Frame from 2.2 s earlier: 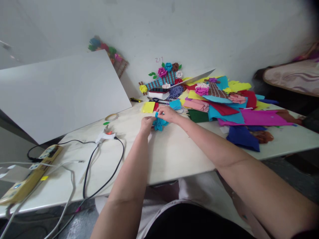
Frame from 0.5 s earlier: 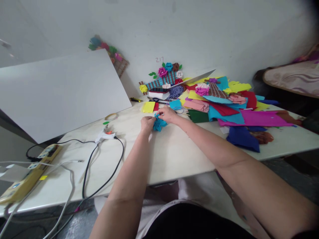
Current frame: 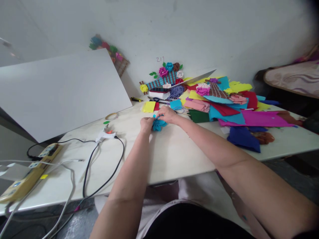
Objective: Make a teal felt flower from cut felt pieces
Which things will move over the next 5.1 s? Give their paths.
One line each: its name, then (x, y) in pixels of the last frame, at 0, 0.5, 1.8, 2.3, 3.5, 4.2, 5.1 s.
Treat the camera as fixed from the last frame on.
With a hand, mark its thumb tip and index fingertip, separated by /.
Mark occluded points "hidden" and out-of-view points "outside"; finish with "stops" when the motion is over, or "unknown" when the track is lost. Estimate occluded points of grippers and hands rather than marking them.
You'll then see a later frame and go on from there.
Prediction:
teal felt flower: (159, 124) (158, 120) (158, 118) (159, 117) (155, 122) (157, 121) (159, 120)
left hand: (155, 119)/(153, 121) (154, 112)/(155, 110) (159, 120)/(157, 113) (159, 119)/(158, 112) (153, 117)/(152, 119) (152, 109)/(155, 115) (160, 122)/(158, 120)

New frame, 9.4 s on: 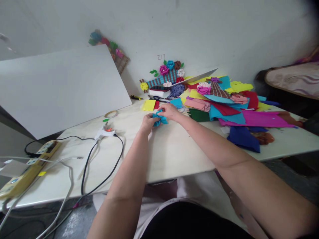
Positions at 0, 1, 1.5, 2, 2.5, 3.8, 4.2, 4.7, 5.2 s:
thin wooden stick: hidden hidden hidden hidden (179, 97) (182, 95) (176, 99) (164, 99) (166, 100)
left hand: (161, 119)/(159, 117) (160, 119)/(158, 118) (156, 116)/(154, 115) (157, 116)/(155, 115) (157, 115)/(154, 115) (156, 115)/(153, 114) (155, 114)/(154, 113) stops

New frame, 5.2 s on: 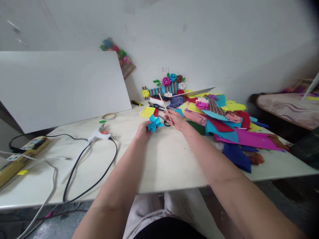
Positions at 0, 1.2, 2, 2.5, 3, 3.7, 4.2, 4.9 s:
thin wooden stick: (165, 110) (162, 117) (161, 117) stops
left hand: (151, 122)/(153, 122) (157, 123)/(155, 122) (157, 119)/(155, 123) (155, 121)/(152, 122) (157, 121)/(155, 122) stops
right hand: (165, 113)/(165, 113) (160, 121)/(162, 122) (160, 121)/(164, 123) (160, 121)/(163, 124) (160, 121)/(163, 123) (160, 121)/(163, 123) (160, 116)/(160, 121) (160, 119)/(158, 122)

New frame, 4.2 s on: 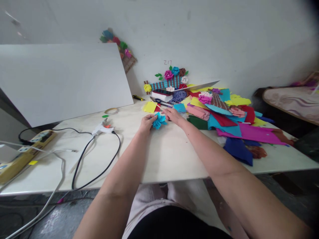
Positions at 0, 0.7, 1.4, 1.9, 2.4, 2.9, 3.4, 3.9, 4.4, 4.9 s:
left hand: (160, 115)/(156, 118) (160, 116)/(156, 119) (161, 117)/(158, 120) (160, 118)/(157, 118) (159, 117)/(157, 119) (158, 116)/(156, 118) (157, 116)/(156, 118) (156, 116)/(156, 117) (154, 112)/(153, 116) (154, 113)/(154, 116)
right hand: (162, 110)/(162, 115) (162, 113)/(160, 117) (162, 117)/(158, 116) (162, 117)/(158, 116) (163, 118)/(157, 116) (163, 117)/(156, 114) (163, 117)/(155, 115) (165, 116)/(155, 114) (163, 116)/(155, 116) (162, 117)/(155, 116)

